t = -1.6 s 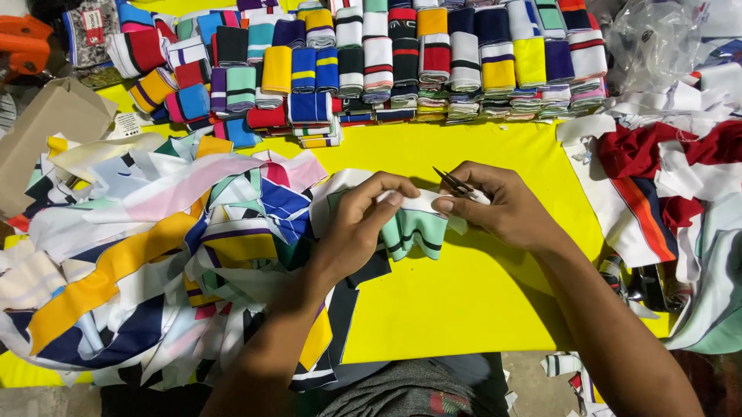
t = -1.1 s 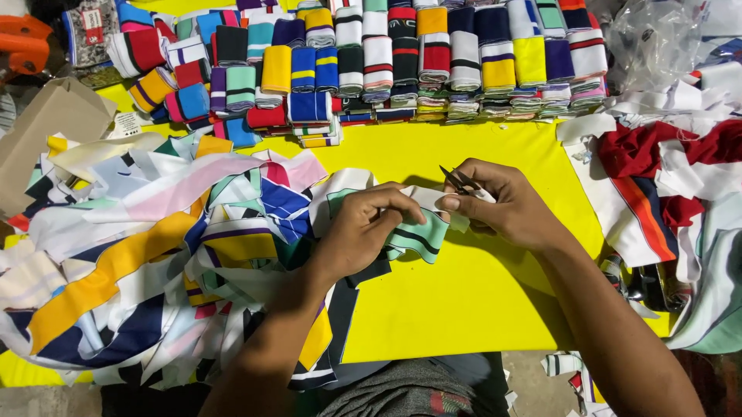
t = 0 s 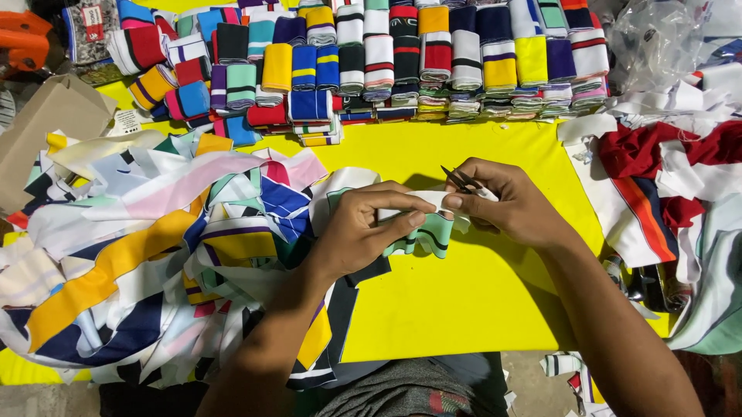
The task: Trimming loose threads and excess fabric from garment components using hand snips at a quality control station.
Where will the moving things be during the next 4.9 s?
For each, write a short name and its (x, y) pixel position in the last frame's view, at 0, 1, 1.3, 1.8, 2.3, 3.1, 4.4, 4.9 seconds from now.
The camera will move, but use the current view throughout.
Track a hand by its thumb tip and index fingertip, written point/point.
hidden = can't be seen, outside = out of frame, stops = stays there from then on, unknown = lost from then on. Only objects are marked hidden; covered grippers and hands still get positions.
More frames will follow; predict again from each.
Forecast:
black thread snips with white handle: (468, 185) (474, 180) (485, 167) (451, 202) stops
left hand: (423, 214)/(431, 205) (423, 221)/(430, 209) (420, 218)/(427, 204) (411, 208)/(414, 191) (415, 208)/(418, 190) (422, 210)/(426, 190) stops
right hand: (450, 199)/(447, 195) (451, 194)/(445, 183) (459, 173)/(458, 154) (456, 206)/(434, 197) (446, 211)/(431, 203) stops

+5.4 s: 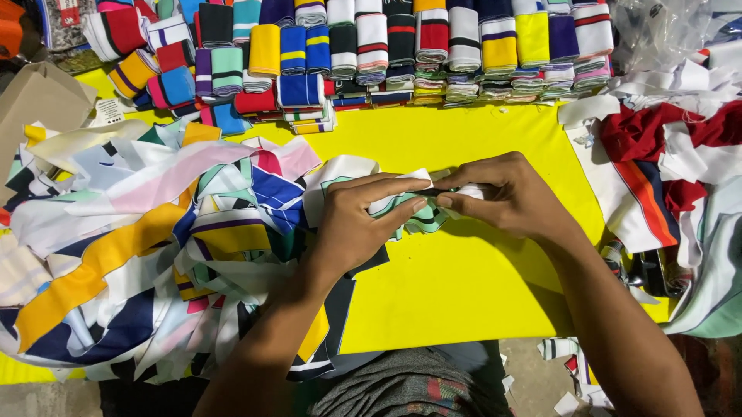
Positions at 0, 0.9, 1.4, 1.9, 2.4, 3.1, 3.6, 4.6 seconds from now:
black thread snips with white handle: (452, 192) (451, 193) (449, 195) (457, 168) (461, 181) (462, 179) (466, 171) (468, 166)
left hand: (421, 202)/(429, 181) (423, 204)/(431, 184) (425, 204)/(434, 181) (409, 188)/(427, 162) (406, 193)/(411, 189) (395, 177)/(403, 164) (413, 195)/(408, 188) (417, 199)/(426, 184)
right hand: (441, 197)/(427, 190) (437, 200)/(422, 190) (436, 202)/(421, 193) (466, 173)/(444, 155) (440, 197)/(437, 192) (441, 195)/(441, 197) (442, 183)/(443, 187) (447, 177)/(440, 169)

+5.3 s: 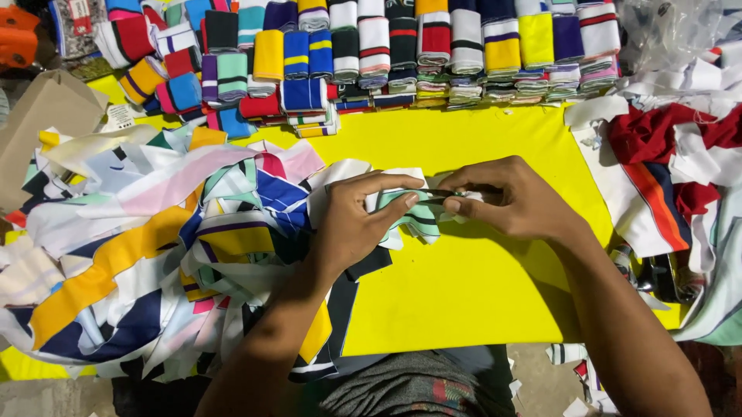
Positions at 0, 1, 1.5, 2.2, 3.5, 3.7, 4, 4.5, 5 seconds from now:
left hand: (415, 196)/(423, 183) (423, 197)/(432, 181) (421, 201)/(430, 183) (424, 202)/(433, 181) (427, 211)/(435, 188) stops
right hand: (445, 203)/(437, 196) (444, 199)/(427, 191) (445, 196)/(428, 190) (443, 200)/(426, 189) (442, 202)/(423, 190) (443, 203)/(423, 189) (442, 203)/(423, 189) (439, 207)/(418, 195) (437, 208)/(415, 196)

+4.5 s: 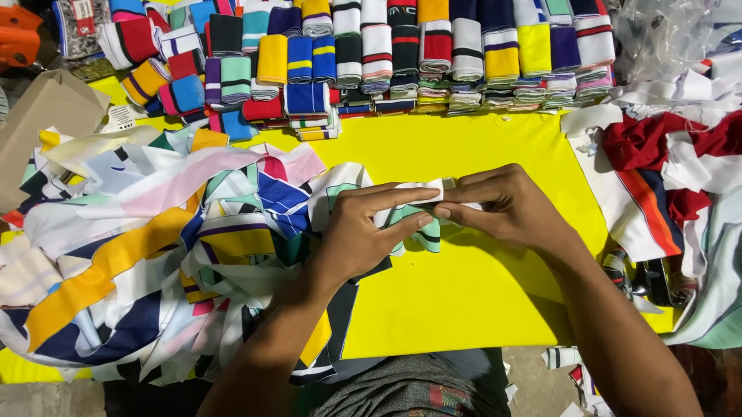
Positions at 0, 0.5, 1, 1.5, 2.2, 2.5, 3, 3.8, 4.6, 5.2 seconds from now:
black thread snips with white handle: (457, 205) (457, 206) (457, 206) (454, 206) (476, 174) (462, 172) (484, 178) (482, 165) (464, 187) (454, 196)
left hand: (428, 214)/(439, 188) (428, 217)/(438, 188) (429, 215)/(439, 186) (429, 217)/(440, 186) (414, 200)/(434, 176) (416, 201)/(434, 165) (411, 205)/(404, 201) (397, 193)/(416, 192) (405, 200)/(407, 187) (410, 201)/(413, 181)
right hand: (439, 210)/(418, 197) (437, 211)/(416, 199) (436, 211)/(416, 203) (432, 214)/(415, 207) (482, 174)/(455, 171) (447, 190)/(432, 168) (459, 195)/(466, 194) (457, 173)/(460, 179) (466, 182)/(442, 182) (448, 203)/(429, 191)

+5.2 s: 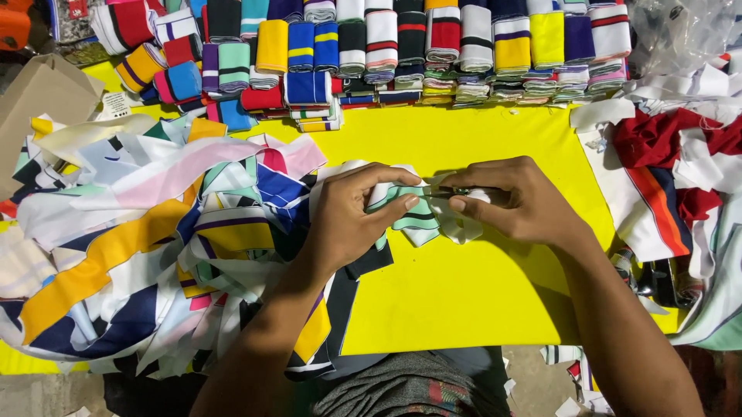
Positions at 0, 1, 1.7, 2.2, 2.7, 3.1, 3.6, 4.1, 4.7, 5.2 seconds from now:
left hand: (413, 196)/(416, 176) (422, 199)/(429, 184) (424, 201)/(429, 183) (425, 201)/(430, 184) (427, 203)/(431, 185) (426, 203)/(431, 186) (426, 202)/(432, 185) (420, 207)/(429, 189) (424, 216)/(434, 191) (426, 216)/(437, 190)

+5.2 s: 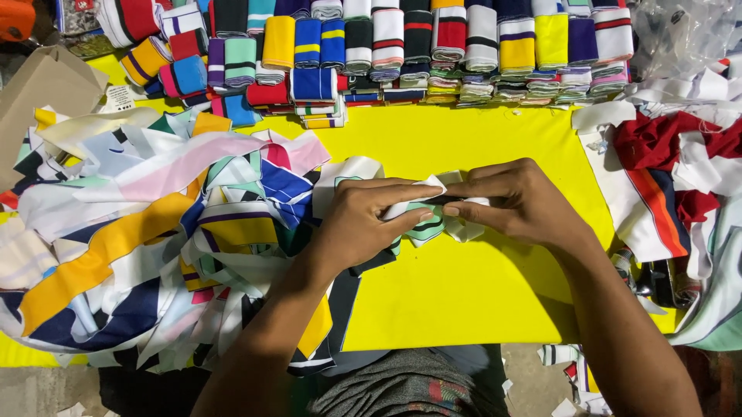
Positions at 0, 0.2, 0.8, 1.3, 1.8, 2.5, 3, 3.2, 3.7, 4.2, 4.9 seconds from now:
black thread snips with white handle: (459, 199) (461, 199) (459, 201) (459, 201) (459, 202) (486, 181) (494, 170) (487, 179) (484, 173) (481, 167) (456, 198)
mint green striped fabric strip with white edge: (422, 213) (423, 213) (424, 214) (423, 214) (424, 216) (424, 218) (422, 213) (420, 206) (413, 203) (421, 200) (411, 203)
left hand: (429, 213)/(441, 188) (429, 212)/(440, 187) (429, 215)/(442, 190) (429, 215)/(442, 190) (429, 216)/(446, 191) (420, 210)/(445, 201) (409, 199)/(406, 192) (408, 189)/(404, 194) (410, 187)/(410, 144) (411, 193)/(430, 181) (414, 190)/(422, 174)
right hand: (448, 208)/(429, 192) (451, 208)/(431, 194) (448, 210)/(429, 194) (450, 209)/(431, 195) (446, 212)/(427, 196) (481, 185)/(457, 174) (473, 191)/(476, 183) (470, 198)/(470, 194) (469, 188)/(468, 185) (467, 179)/(465, 183) (458, 206)/(444, 196)

